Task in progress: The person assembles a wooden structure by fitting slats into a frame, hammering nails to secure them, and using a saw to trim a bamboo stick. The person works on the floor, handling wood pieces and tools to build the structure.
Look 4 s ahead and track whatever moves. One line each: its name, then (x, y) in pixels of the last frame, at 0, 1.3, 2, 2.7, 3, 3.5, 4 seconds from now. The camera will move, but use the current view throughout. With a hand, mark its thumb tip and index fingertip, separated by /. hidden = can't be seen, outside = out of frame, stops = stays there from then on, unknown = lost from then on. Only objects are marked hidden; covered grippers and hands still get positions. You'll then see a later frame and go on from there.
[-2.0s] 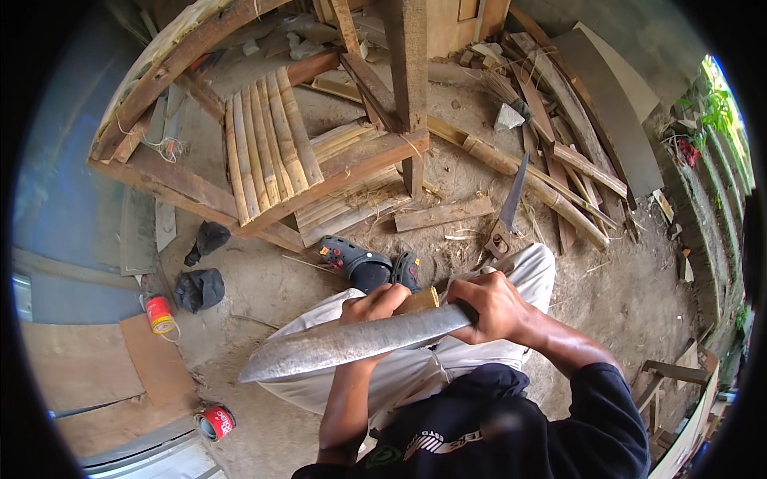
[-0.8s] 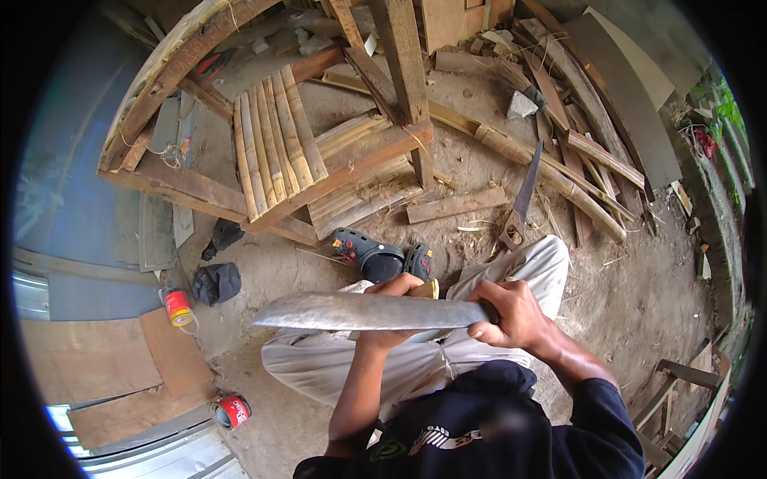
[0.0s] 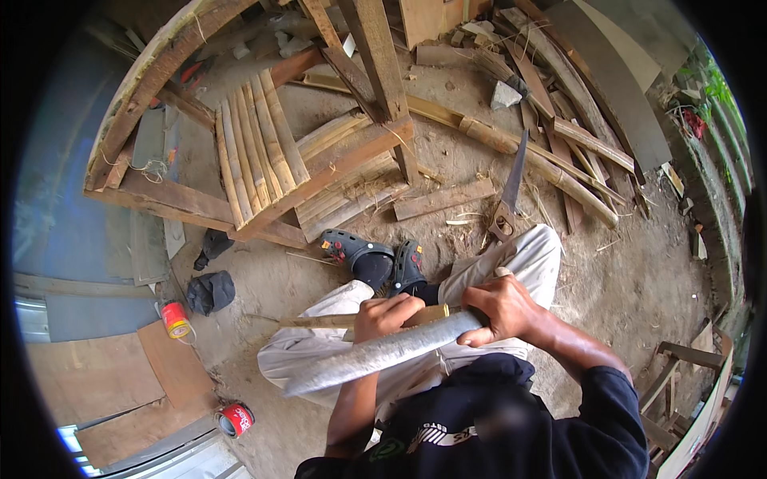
machete: (393, 348) (397, 342) (371, 331) (480, 218) (390, 316) (484, 206) (465, 204)
bamboo slat: (360, 320) (380, 319) (413, 302) (422, 322) (458, 298) (352, 289) (332, 285)
left hand: (434, 322)/(418, 309) (445, 327)/(428, 309) (428, 314)/(417, 305) (436, 334)/(429, 317) (467, 314)/(459, 306) (260, 277)/(295, 262) (242, 283)/(264, 267)
right hand: (459, 344)/(470, 305) (461, 337)/(475, 301) (456, 337)/(467, 304) (506, 243)/(521, 252) (474, 332)/(488, 306) (493, 226)/(488, 255) (460, 221)/(478, 225)

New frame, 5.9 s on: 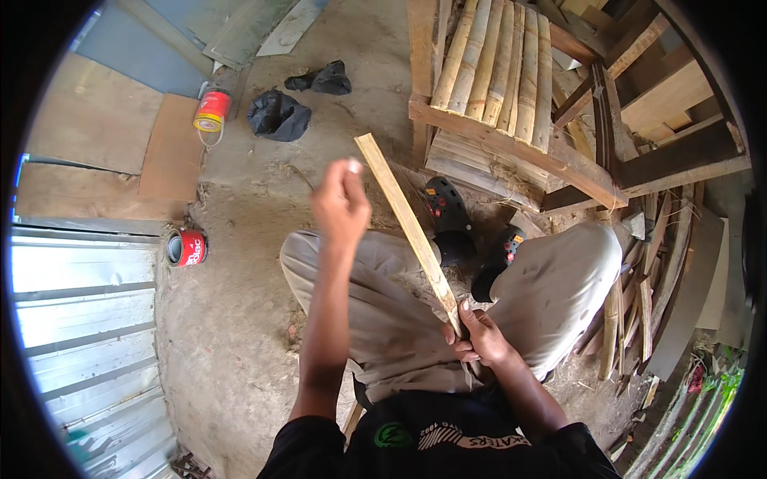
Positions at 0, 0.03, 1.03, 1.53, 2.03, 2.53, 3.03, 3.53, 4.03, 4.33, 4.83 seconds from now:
bamboo slat: (413, 234) (415, 235) (496, 179) (493, 170) (579, 159) (568, 87) (561, 85) (562, 88) (559, 85) (560, 85) (579, 83)
left hand: (349, 169)/(352, 168) (335, 161)/(339, 160) (484, 188)/(488, 186) (495, 172)/(493, 160) (521, 180)/(520, 185) (541, 164)/(538, 145) (533, 158)/(538, 132) (538, 158)/(539, 138) (539, 157)/(538, 145) (538, 157)/(540, 142) outside
right hand: (465, 299)/(449, 338) (466, 300)/(451, 339) (489, 279)/(464, 297) (480, 283)/(478, 282) (560, 195)/(543, 193) (550, 110)/(546, 116) (543, 109)/(541, 119) (545, 110)/(542, 121) (543, 112)/(539, 120) (545, 109)/(542, 119) (683, 199)/(690, 198)

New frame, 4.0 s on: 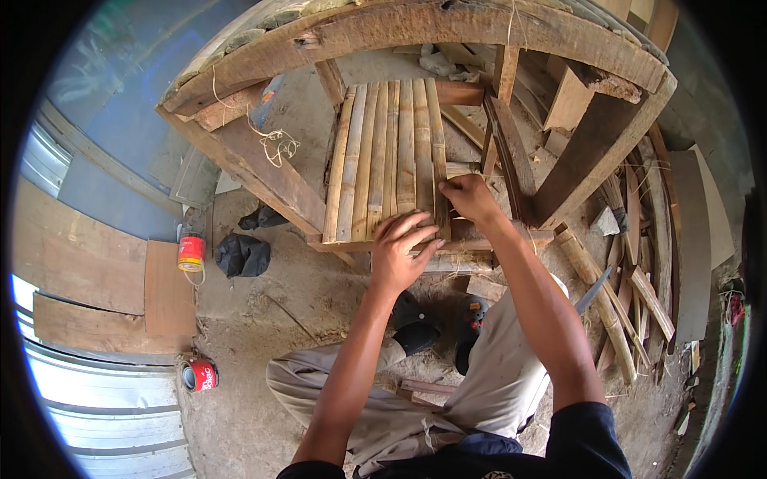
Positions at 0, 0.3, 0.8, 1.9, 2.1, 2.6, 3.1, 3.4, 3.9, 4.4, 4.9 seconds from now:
wooden shelf frame with bamboo slats: (413, 150) (413, 150) (413, 150) (401, 153) (400, 152) (362, 152) (342, 163) (339, 163) (342, 154) (372, 130) (382, 129)
left hand: (439, 241)/(434, 229) (437, 242)/(434, 226) (203, 178)/(225, 160) (252, 196)/(276, 171) (263, 184)/(273, 177) (207, 149)/(226, 162) (222, 189)/(228, 179) (444, 258)/(399, 244) (429, 252)/(381, 246) (300, 229)/(295, 218) (259, 210)/(278, 210)
right hand: (442, 185)/(444, 192) (441, 182)/(446, 190) (603, 201)/(616, 190) (589, 156)/(574, 152) (587, 151)/(571, 146) (508, 205)/(493, 190) (500, 202)/(458, 204) (468, 60)/(495, 60) (462, 73)/(485, 64) (486, 129)/(527, 124) (491, 175)/(495, 163)

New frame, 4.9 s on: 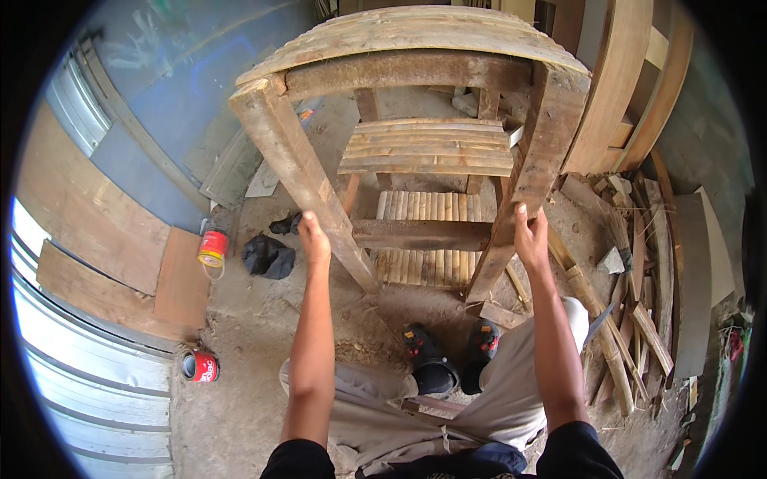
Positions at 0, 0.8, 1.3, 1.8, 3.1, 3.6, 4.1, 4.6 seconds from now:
left hand: (306, 209)/(320, 214) (285, 225)/(305, 216) (346, 174)/(334, 169) stops
right hand: (515, 202)/(519, 193) (566, 216)/(549, 200) (526, 171)/(534, 168) (520, 169)/(529, 175) (518, 182)/(517, 179) (515, 193)/(518, 180) (517, 179)/(520, 186) (519, 177)/(522, 180)

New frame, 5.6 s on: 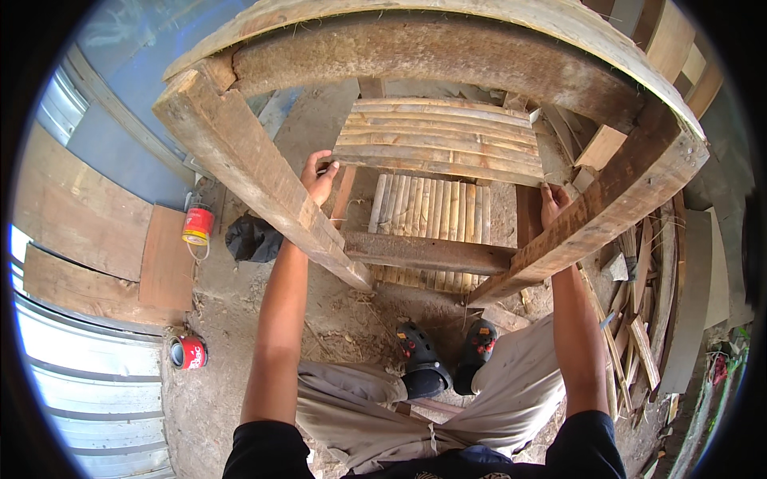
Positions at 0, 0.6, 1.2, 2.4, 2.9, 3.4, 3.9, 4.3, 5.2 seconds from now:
hand saw: (606, 321) (606, 321) (606, 321) (606, 321) (606, 321) (586, 356) (582, 365) stops
left hand: (337, 163)/(330, 155) (337, 163)/(330, 151) (335, 162)/(328, 153) (480, 302)/(490, 292) (564, 342)/(564, 337) (535, 340)/(531, 334) (534, 339)/(528, 333) (477, 326)/(483, 320) (288, 279)/(273, 264)
right hand: (544, 185)/(546, 187) (543, 183)/(545, 182) (546, 182)/(549, 182) (567, 296)/(564, 295) (515, 377)/(518, 378) (528, 386)/(539, 381) (516, 382)/(523, 383) (540, 318)/(537, 319) (404, 329)/(402, 331)

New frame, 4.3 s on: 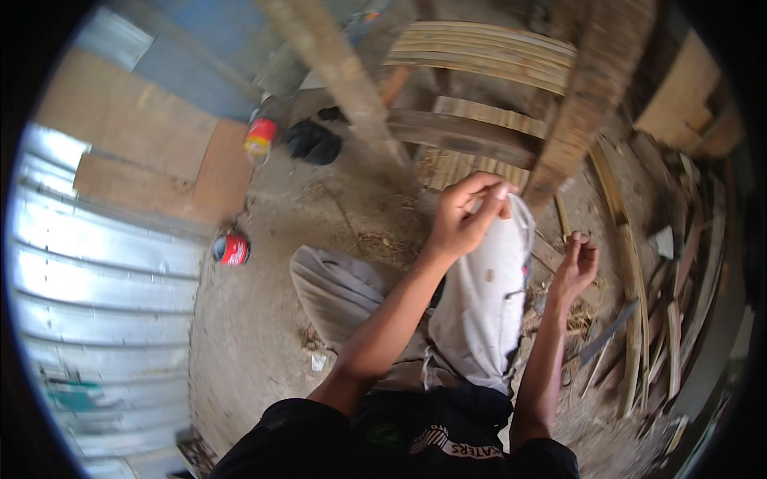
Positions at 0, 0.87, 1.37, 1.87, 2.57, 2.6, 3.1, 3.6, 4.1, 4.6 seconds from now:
black plastic bag: (313, 143) (313, 143) (311, 143) (362, 220) (405, 238) (411, 237) (486, 280) (522, 286) (564, 256) (573, 252)
left hand: (500, 190)/(508, 191) (339, 182)/(326, 168) (340, 166)/(336, 166) (412, 251)/(413, 241) (381, 235)/(383, 230) (388, 233)/(391, 228) (471, 256)/(477, 261) (504, 244)/(500, 252) (555, 221)/(542, 228) (544, 260)/(552, 250)
right hand: (575, 239)/(572, 241) (435, 215)/(434, 221) (451, 266)/(450, 273) (413, 238)/(422, 237) (441, 223)/(449, 225) (452, 227)/(458, 229) (515, 291)/(509, 279) (527, 291)/(534, 294) (569, 261)/(563, 259) (575, 267)/(587, 265)

